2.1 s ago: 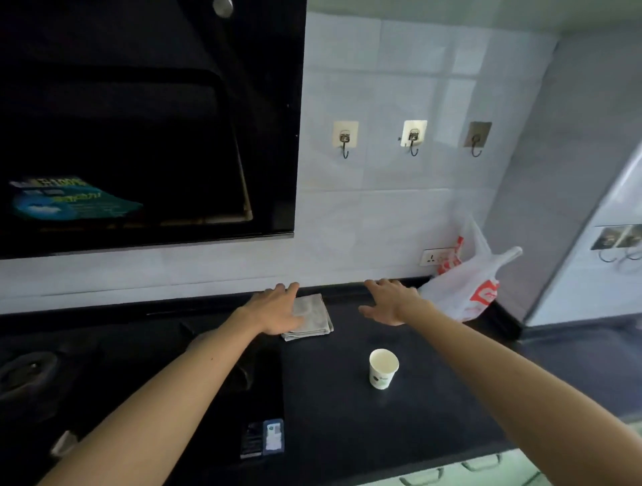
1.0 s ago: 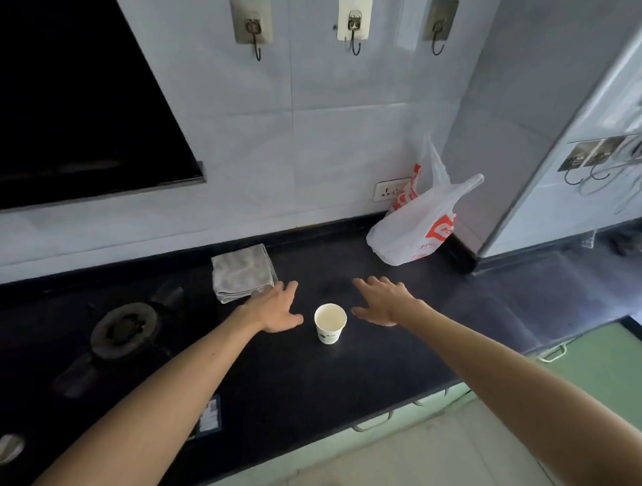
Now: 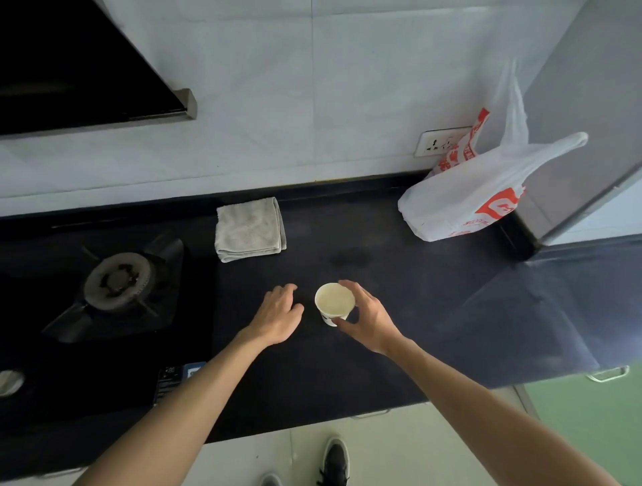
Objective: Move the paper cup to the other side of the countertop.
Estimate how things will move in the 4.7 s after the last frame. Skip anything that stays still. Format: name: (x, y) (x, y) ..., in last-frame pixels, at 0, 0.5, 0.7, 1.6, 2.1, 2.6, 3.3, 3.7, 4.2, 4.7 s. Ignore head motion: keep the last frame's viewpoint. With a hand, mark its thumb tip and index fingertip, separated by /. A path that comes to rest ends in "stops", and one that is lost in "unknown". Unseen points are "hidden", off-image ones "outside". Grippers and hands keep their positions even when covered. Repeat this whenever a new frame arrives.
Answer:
white paper cup: (334, 304) (335, 271) (332, 258) (241, 209) (26, 278) outside hidden hidden outside hidden
left hand: (297, 303)/(295, 286) (296, 257)/(315, 268) (291, 245)/(315, 256) (176, 204)/(222, 214) outside/(17, 280) outside unknown
right hand: (333, 322)/(339, 283) (330, 292)/(340, 252) (328, 279)/(339, 236) (233, 232)/(241, 174) (3, 316)/outside outside unknown

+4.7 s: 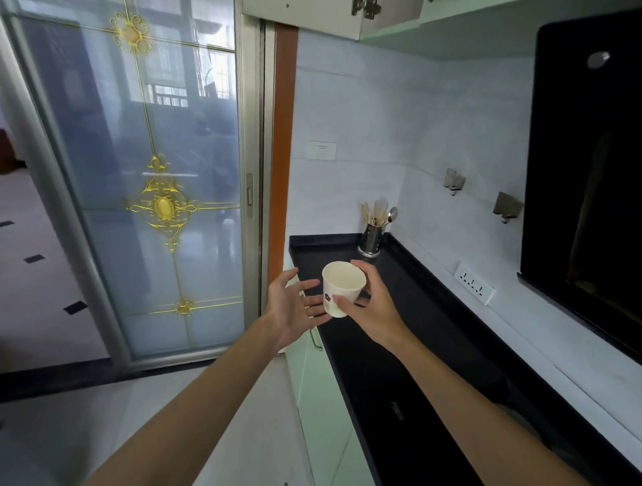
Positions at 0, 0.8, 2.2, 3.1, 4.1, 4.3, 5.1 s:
white paper cup: (342, 288) (271, 237) (368, 238) (398, 271) (388, 290) (388, 289) (384, 295)
left hand: (299, 269)/(322, 283) (245, 229)/(265, 244) (354, 235)/(363, 250) (392, 269)/(397, 286) (387, 283)/(389, 298) (388, 282)/(390, 297) (419, 288)/(440, 281)
right hand: (333, 300)/(348, 264) (267, 250)/(284, 225) (363, 252)/(379, 237) (390, 283)/(413, 279) (380, 299)/(400, 299) (380, 298)/(400, 298) (426, 312)/(463, 315)

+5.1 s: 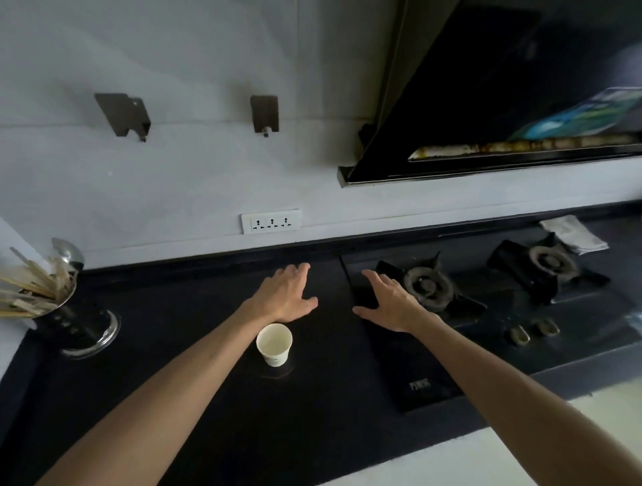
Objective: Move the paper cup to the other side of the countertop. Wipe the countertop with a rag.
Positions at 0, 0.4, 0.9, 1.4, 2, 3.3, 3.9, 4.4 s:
left hand: (316, 299)/(306, 264) (399, 293)/(395, 253) (547, 325)/(535, 277) outside outside outside outside outside
right hand: (354, 306)/(365, 267) (445, 307)/(459, 267) (604, 349)/(625, 300) outside outside outside outside outside

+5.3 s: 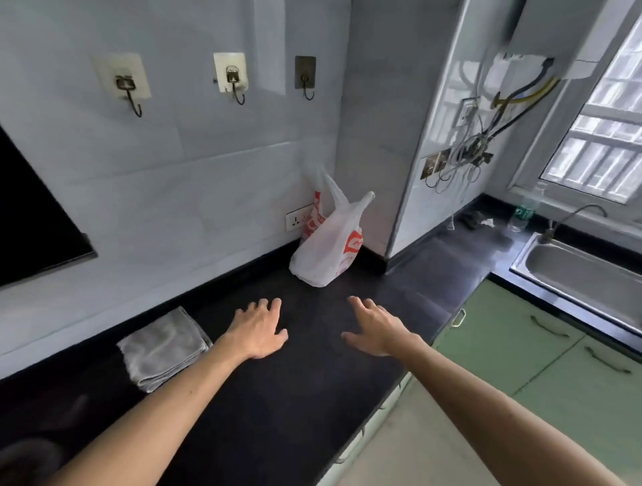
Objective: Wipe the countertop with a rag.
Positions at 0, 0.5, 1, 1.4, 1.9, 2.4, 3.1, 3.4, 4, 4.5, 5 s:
folded grey rag: (164, 348) (164, 348) (164, 348) (164, 348) (165, 349) (210, 331) (269, 328) (259, 322) (261, 338) (260, 347) (281, 325)
left hand: (287, 328)/(275, 299) (217, 333)/(197, 318) (217, 395)/(190, 383) (232, 412)/(199, 395) stops
right hand: (342, 332)/(351, 294) (274, 313)/(270, 282) (245, 356)/(235, 328) (229, 347)/(221, 321) (143, 358)/(133, 340) (193, 338)/(184, 321) (250, 339)/(241, 319) (239, 337)/(233, 316) (239, 361)/(231, 334) (242, 368)/(228, 342) (265, 342)/(253, 321)

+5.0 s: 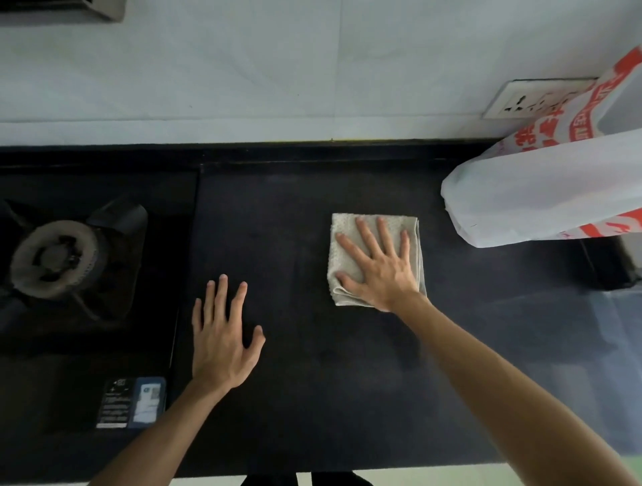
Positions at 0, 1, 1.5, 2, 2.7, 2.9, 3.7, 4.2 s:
folded grey rag: (375, 260) (405, 337) (398, 325) (338, 235) (319, 277) (382, 237) (390, 264) (317, 271)
right hand: (338, 274)/(343, 233) (366, 350)/(369, 305) (360, 334)/(362, 290) (301, 248)/(304, 209) (289, 305)/(278, 263) (351, 256)/(346, 216) (352, 284)/(355, 241) (281, 301)/(274, 255)

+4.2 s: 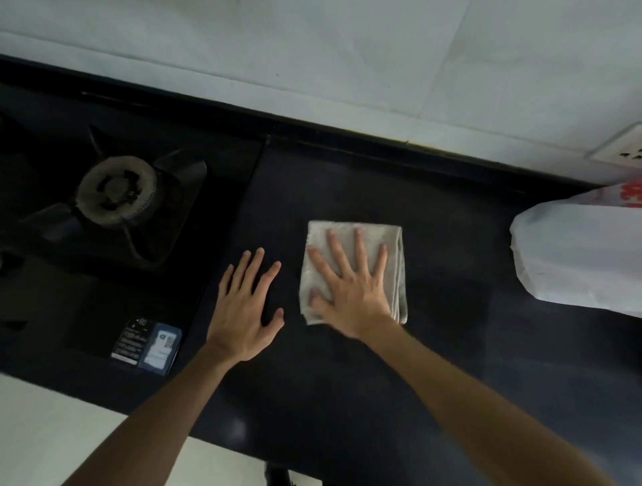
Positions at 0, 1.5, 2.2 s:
folded grey rag: (354, 273) (432, 300) (311, 182)
right hand: (310, 292)/(316, 244) (387, 308)/(396, 264) (271, 190)/(279, 156)

